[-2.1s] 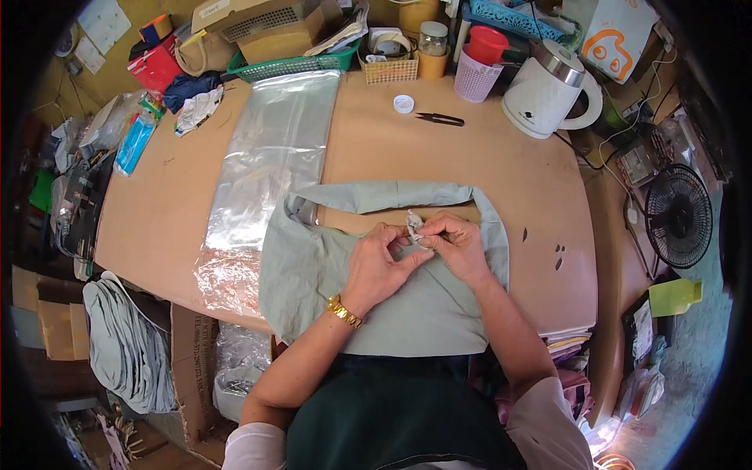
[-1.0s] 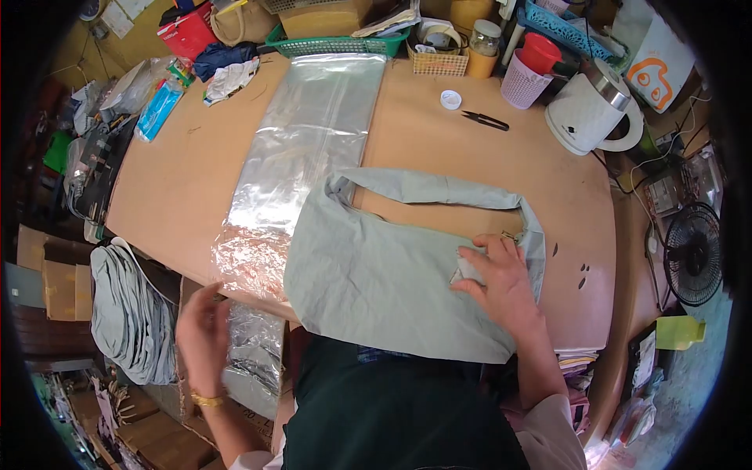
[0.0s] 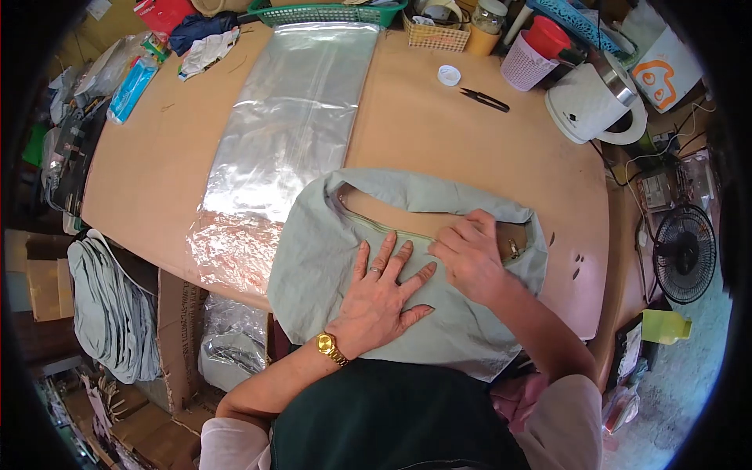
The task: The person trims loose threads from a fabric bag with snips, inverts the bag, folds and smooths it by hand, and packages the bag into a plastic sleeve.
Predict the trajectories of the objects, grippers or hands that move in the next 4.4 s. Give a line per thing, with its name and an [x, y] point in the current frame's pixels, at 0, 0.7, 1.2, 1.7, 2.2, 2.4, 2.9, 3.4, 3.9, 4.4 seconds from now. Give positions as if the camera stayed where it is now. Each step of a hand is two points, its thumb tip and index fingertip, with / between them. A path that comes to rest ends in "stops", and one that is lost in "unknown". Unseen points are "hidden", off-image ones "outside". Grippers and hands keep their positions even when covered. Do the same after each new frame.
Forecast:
pale green fabric shoulder bag: [417, 291] [416, 306] [421, 308] [413, 309] [415, 307] [417, 309] [448, 260] [458, 264] [432, 265] [432, 265]
small white cloth rag: hidden [457, 237] [452, 234] [446, 230] [441, 226] [433, 98] [429, 84] stops
left hand: [430, 311]/[430, 267] [414, 258]/[426, 224] [403, 311]/[414, 282] [400, 310]/[415, 281] [405, 307]/[423, 279] [406, 298]/[415, 270] [407, 213]/[402, 172] [479, 218]/[494, 152] [312, 304]/[327, 291] [202, 224]/[195, 220]
right hand: [442, 258]/[445, 256] [460, 247]/[458, 244] [448, 277]/[442, 278] [442, 281]/[433, 282] [440, 217]/[434, 217] [454, 120]/[455, 97] [461, 286]/[494, 238] [463, 286]/[490, 238] [470, 294]/[497, 244] [324, 312]/[343, 274]

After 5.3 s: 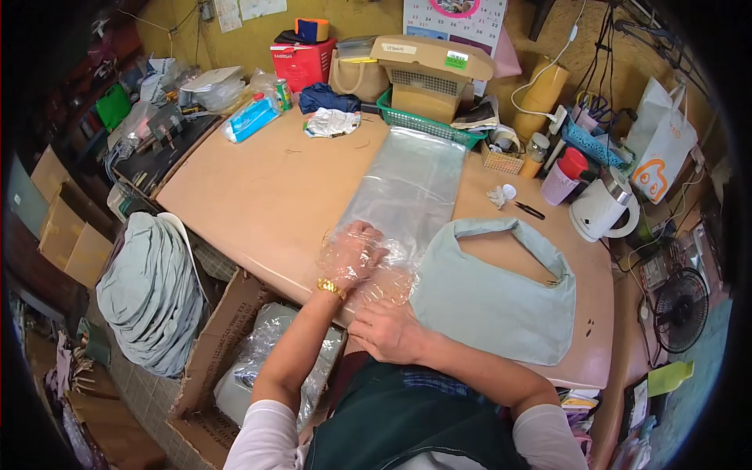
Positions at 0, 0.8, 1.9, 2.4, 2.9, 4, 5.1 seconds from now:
clear plastic sleeve: [402, 200] [408, 200] [401, 198] [402, 211] [221, 338] [473, 357] [480, 344]
left hand: [380, 245]/[377, 238] [381, 230]/[375, 226] [350, 260]/[349, 240] [342, 289]/[336, 305] [84, 441]/[84, 433] [481, 341]/[478, 338] [473, 310]/[465, 328]
right hand: [359, 340]/[361, 334] [388, 219]/[376, 221] [351, 237]/[371, 206] [342, 247]/[364, 210] [339, 260]/[349, 232] [478, 329]/[489, 311] [485, 309]/[492, 322]

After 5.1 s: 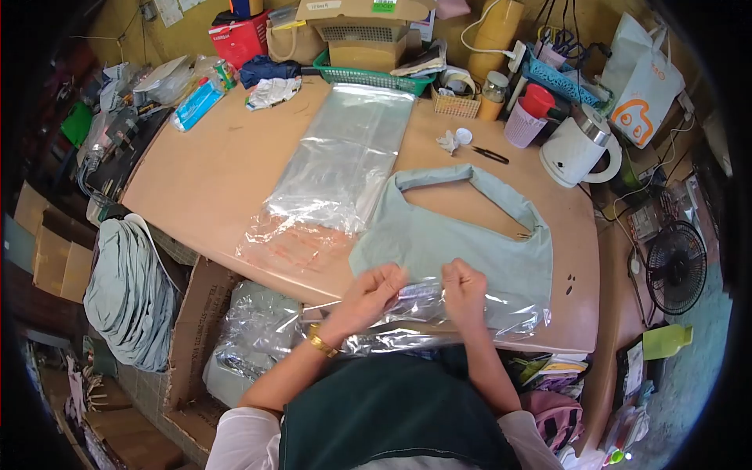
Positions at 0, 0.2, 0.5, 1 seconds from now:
left hand: [404, 274]/[399, 294] [398, 271]/[389, 267] [398, 270]/[388, 261] [392, 267]/[395, 276]
right hand: [431, 270]/[441, 284] [430, 280]/[438, 285] [443, 276]/[450, 286] [433, 294]/[436, 301]

